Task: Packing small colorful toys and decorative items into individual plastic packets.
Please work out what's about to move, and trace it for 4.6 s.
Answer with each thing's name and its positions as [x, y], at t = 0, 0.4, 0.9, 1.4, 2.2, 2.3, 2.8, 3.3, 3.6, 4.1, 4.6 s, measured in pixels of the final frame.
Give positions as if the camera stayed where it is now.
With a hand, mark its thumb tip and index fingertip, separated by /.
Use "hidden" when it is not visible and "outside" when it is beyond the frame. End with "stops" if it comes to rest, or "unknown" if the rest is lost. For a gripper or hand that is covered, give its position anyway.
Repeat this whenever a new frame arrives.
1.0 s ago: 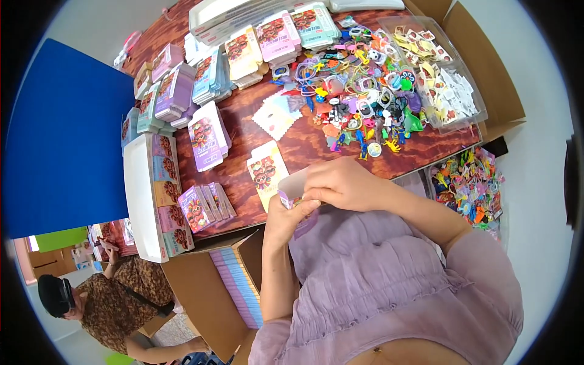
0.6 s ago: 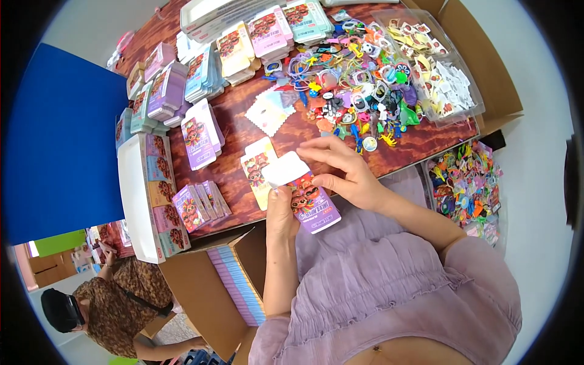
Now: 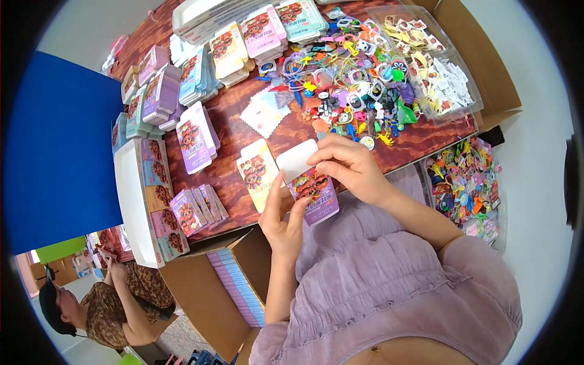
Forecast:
purple printed toy box: [312, 192] [319, 201] [324, 205] [298, 175] [283, 174] [283, 174] [267, 185] [291, 191] [296, 190] [298, 182] [295, 179]
yellowish clear plastic packet: hidden hidden hidden hidden hidden hidden [284, 118] [304, 172] hidden hidden hidden
white scalloped card: [261, 118] [261, 118] [261, 118] [261, 118] [273, 130] [281, 132] [291, 142] stops
left hand: [304, 197]/[285, 175] [314, 202]/[288, 178] [317, 203]/[291, 174] [305, 197]/[274, 164] [299, 190]/[266, 169] [300, 189]/[266, 168] [285, 198]/[252, 182] [301, 204]/[270, 177] [307, 203]/[277, 175] [313, 197]/[281, 171] [309, 196]/[278, 169]
right hand: [320, 167]/[313, 162] [326, 181]/[319, 170] [326, 178]/[325, 176] [321, 157]/[317, 155] [278, 130]/[263, 112] [286, 134]/[268, 111] [286, 112]/[292, 107] [307, 169]/[314, 162] [318, 176]/[314, 177] [351, 99]/[360, 93] [363, 78]/[361, 74]

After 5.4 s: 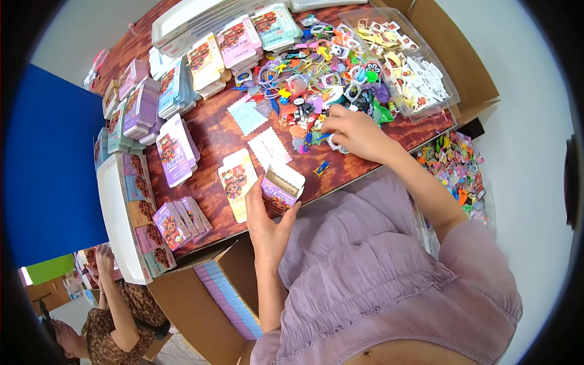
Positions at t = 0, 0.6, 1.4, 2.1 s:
purple printed toy box: [281, 189] [297, 181] [288, 178] [302, 170]
left hand: [297, 204]/[263, 177] [310, 196]/[279, 167] [306, 186]/[271, 166] [313, 188]/[286, 158]
right hand: [336, 136]/[326, 129] [309, 169]/[303, 160] [306, 165]/[301, 157] [409, 86]/[412, 81]

